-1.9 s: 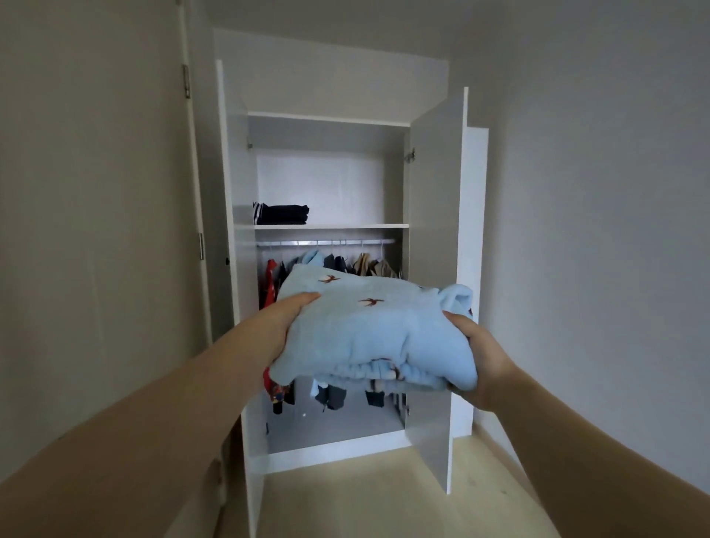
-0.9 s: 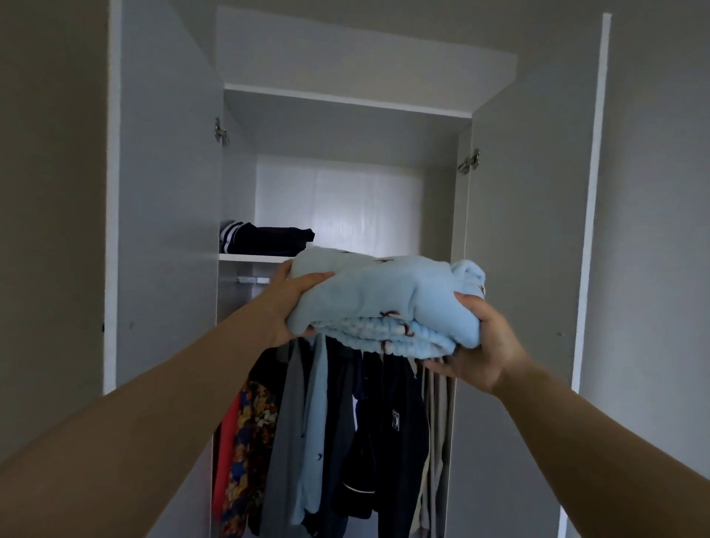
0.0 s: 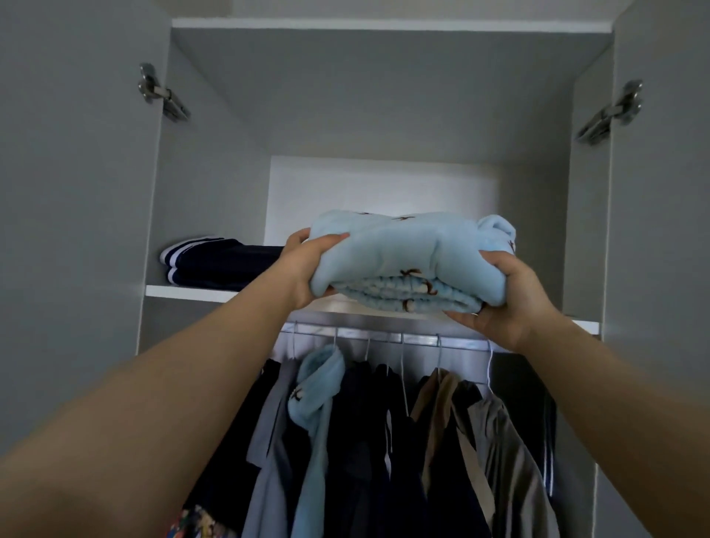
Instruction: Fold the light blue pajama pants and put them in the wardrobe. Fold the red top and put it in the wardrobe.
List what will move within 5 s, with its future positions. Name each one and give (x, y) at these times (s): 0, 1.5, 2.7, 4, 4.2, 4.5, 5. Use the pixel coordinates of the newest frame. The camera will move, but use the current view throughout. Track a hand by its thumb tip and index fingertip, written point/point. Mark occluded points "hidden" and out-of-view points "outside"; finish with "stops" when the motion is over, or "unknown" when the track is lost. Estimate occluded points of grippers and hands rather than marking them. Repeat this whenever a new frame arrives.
light blue pajama pants: (410, 260) (368, 269) (365, 271) hidden hidden hidden hidden
left hand: (346, 236)/(328, 231) (315, 254)/(309, 249) (382, 289)/(378, 268) unknown
right hand: (471, 255)/(460, 255) (400, 258)/(410, 260) (422, 274)/(421, 268) unknown

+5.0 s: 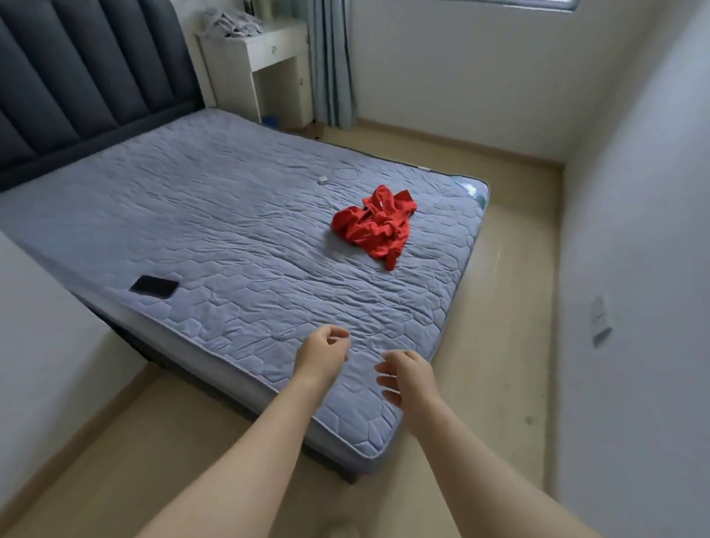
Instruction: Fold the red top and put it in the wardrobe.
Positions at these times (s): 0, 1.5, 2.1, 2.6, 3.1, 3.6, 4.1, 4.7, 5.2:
red polo shirt: (377, 225) (377, 225) (380, 222) (377, 236) (376, 243) (378, 228) (384, 209) (391, 187) (388, 200)
left hand: (343, 338)/(350, 336) (431, 207)/(436, 202) (404, 232)/(396, 232) (404, 262)/(403, 263) (407, 255)/(393, 249) (392, 224)/(389, 214) (381, 170)/(386, 166) (400, 130)/(396, 127) (388, 154)/(389, 156)
right hand: (384, 358)/(380, 360) (460, 204)/(460, 202) (418, 221)/(418, 219) (413, 230)/(413, 229) (408, 226)/(414, 225) (404, 209)/(405, 205) (396, 190)/(399, 185) (394, 109)/(400, 118) (402, 145)/(403, 151)

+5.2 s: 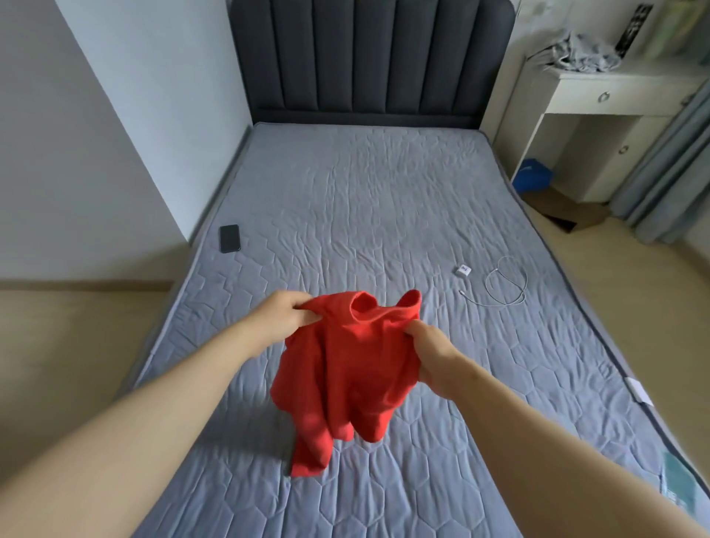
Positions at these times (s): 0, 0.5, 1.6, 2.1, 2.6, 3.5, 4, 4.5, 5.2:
red polo shirt: (346, 368) (349, 385) (404, 353) (387, 325) (349, 385) (359, 358) (380, 364) (366, 377) (348, 405)
left hand: (321, 315)/(325, 319) (331, 319)/(337, 316) (388, 380)/(384, 357) (322, 313)/(335, 305) (370, 312)/(371, 284) (346, 292)/(348, 290) (314, 351)/(326, 358) (297, 332)/(308, 329) (259, 319)/(261, 296)
right hand: (397, 326)/(384, 334) (379, 350)/(369, 349) (449, 269)/(435, 269) (468, 252)/(442, 251) (387, 298)/(382, 304) (401, 303)/(395, 317) (426, 272)/(404, 281) (438, 309)/(445, 341) (490, 300)/(475, 352)

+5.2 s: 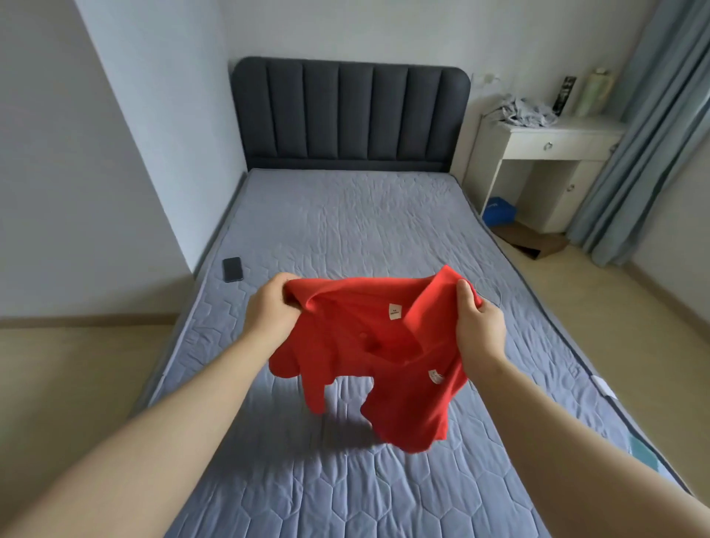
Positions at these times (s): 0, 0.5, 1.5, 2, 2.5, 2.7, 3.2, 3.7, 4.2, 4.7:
red polo shirt: (375, 349) (362, 459) (340, 385) (339, 406) (338, 416) (339, 413) (346, 420) (347, 421) (347, 415) (344, 407)
left hand: (302, 302)/(303, 286) (292, 326)/(276, 339) (308, 314)/(309, 315) (333, 375)/(323, 357) (301, 484)/(308, 471) (287, 498)/(293, 481) (274, 522)/(265, 520) (277, 533)/(271, 535) (278, 438)/(286, 448) (298, 349)/(307, 353)
right hand: (465, 277)/(458, 312) (447, 320)/(446, 334) (389, 315)/(384, 315) (384, 379)/(392, 367) (365, 492)/(368, 487) (358, 501)/(360, 495) (433, 491)/(437, 504) (407, 497)/(421, 484) (328, 454)/(334, 444) (324, 411)/(334, 410)

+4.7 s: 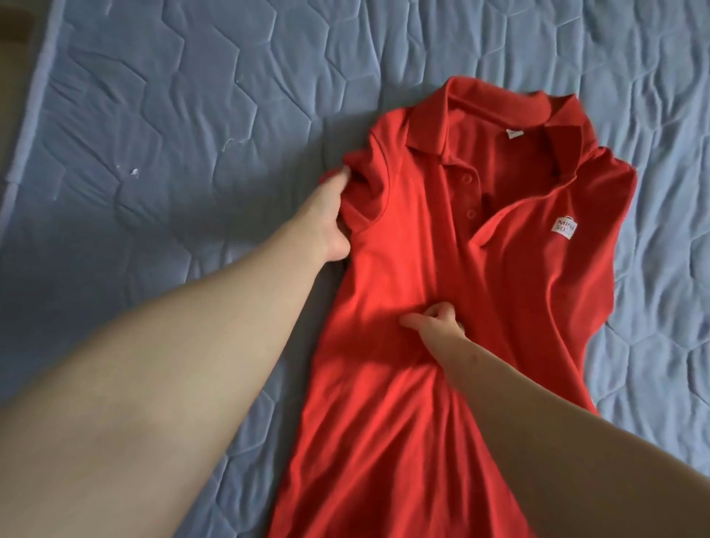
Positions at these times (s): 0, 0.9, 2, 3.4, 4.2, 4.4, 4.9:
red polo shirt: (449, 327) (445, 325) (464, 336) (457, 356) (518, 366) (545, 376) (546, 381)
left hand: (352, 165)/(375, 180) (259, 183)/(256, 179) (518, 296)/(522, 272) outside/(546, 487) (664, 327)/(668, 295) outside/(687, 269) (705, 260)/outside
right hand: (399, 316)/(420, 316) (397, 308)/(420, 309) (558, 248)/(549, 255) outside outside outside outside

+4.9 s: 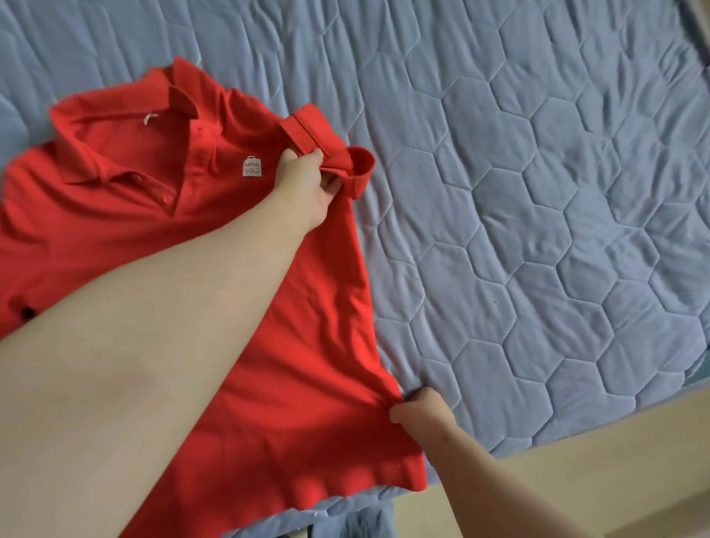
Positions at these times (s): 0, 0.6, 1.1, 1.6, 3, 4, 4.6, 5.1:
red polo shirt: (222, 316) (210, 327) (166, 318) (163, 320) (226, 318) (110, 342) (131, 337) (119, 342)
left hand: (321, 153)/(318, 139) (206, 234)/(203, 219) (12, 286)/(58, 304) (62, 281)/(83, 243) (314, 175)/(293, 178) (26, 260)/(19, 228) (101, 401)/(76, 388) (93, 510)/(84, 512)
right hand: (390, 413)/(399, 408) (276, 301)/(282, 272) (158, 343)/(178, 319) (161, 346)/(182, 319) (365, 358)/(379, 356) (121, 508)/(126, 425) (148, 502)/(157, 460) (210, 531)/(210, 498)

